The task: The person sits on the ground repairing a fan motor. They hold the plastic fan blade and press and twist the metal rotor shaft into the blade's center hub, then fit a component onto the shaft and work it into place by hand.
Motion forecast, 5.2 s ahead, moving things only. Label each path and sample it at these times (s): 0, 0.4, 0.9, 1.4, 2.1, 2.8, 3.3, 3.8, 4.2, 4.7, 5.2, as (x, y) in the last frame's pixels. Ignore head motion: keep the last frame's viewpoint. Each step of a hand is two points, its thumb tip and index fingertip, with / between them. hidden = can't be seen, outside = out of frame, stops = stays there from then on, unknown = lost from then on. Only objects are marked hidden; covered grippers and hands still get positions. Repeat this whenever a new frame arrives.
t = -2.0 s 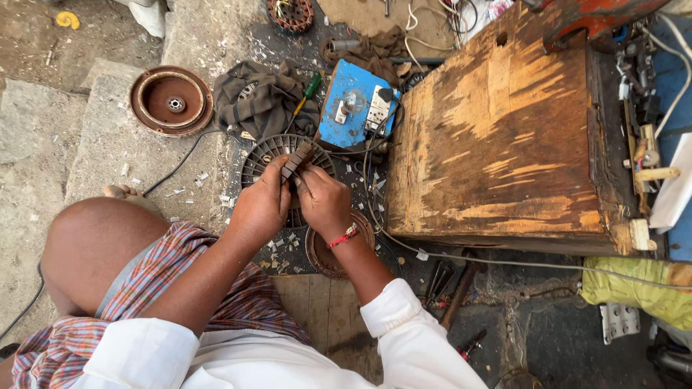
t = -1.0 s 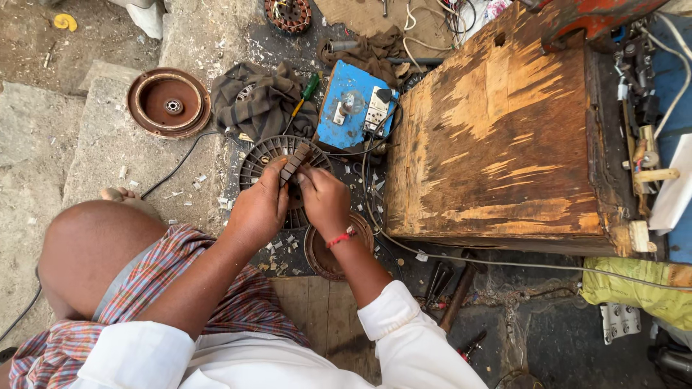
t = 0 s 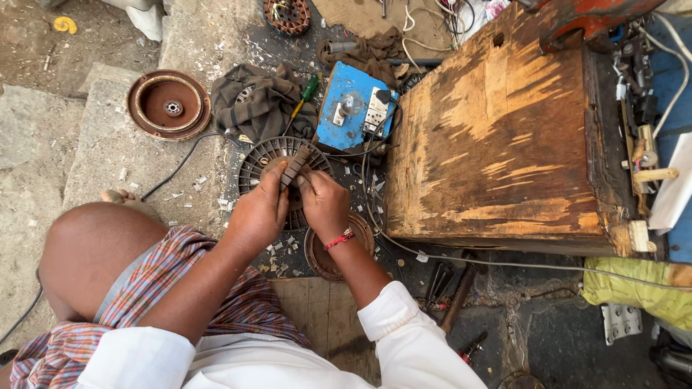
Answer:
slotted metal rotor with shaft: (294, 168) (293, 166) (291, 167) (296, 177) (289, 177) (291, 175) (279, 174) (279, 179) (278, 183) (278, 179) (278, 185)
left hand: (285, 192)/(281, 162) (282, 191)/(279, 161) (281, 192)/(278, 161) (286, 200)/(284, 167) (286, 203)/(279, 165) (298, 183)/(286, 161) (282, 184)/(276, 159) (282, 193)/(275, 164) stops
right hand: (301, 176)/(301, 171) (298, 180)/(297, 173) (295, 181)/(296, 176) (300, 185)/(300, 177) (298, 181)/(297, 171) (298, 186)/(299, 176) (292, 182)/(291, 176) (290, 186)/(287, 182) (286, 200)/(286, 191) (283, 202)/(284, 193) (285, 206)/(285, 199)

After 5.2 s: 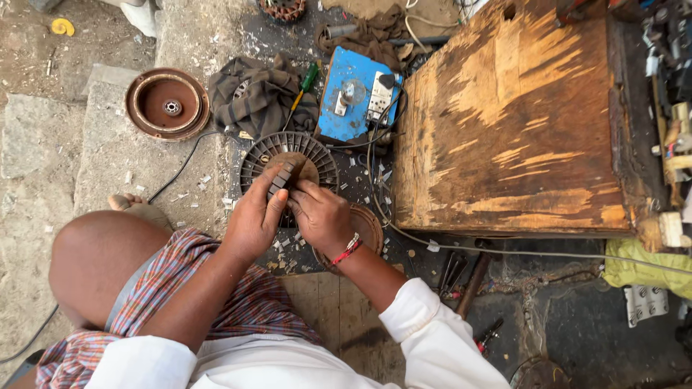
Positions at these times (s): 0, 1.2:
left hand: (284, 191)/(278, 167) (281, 207)/(273, 178)

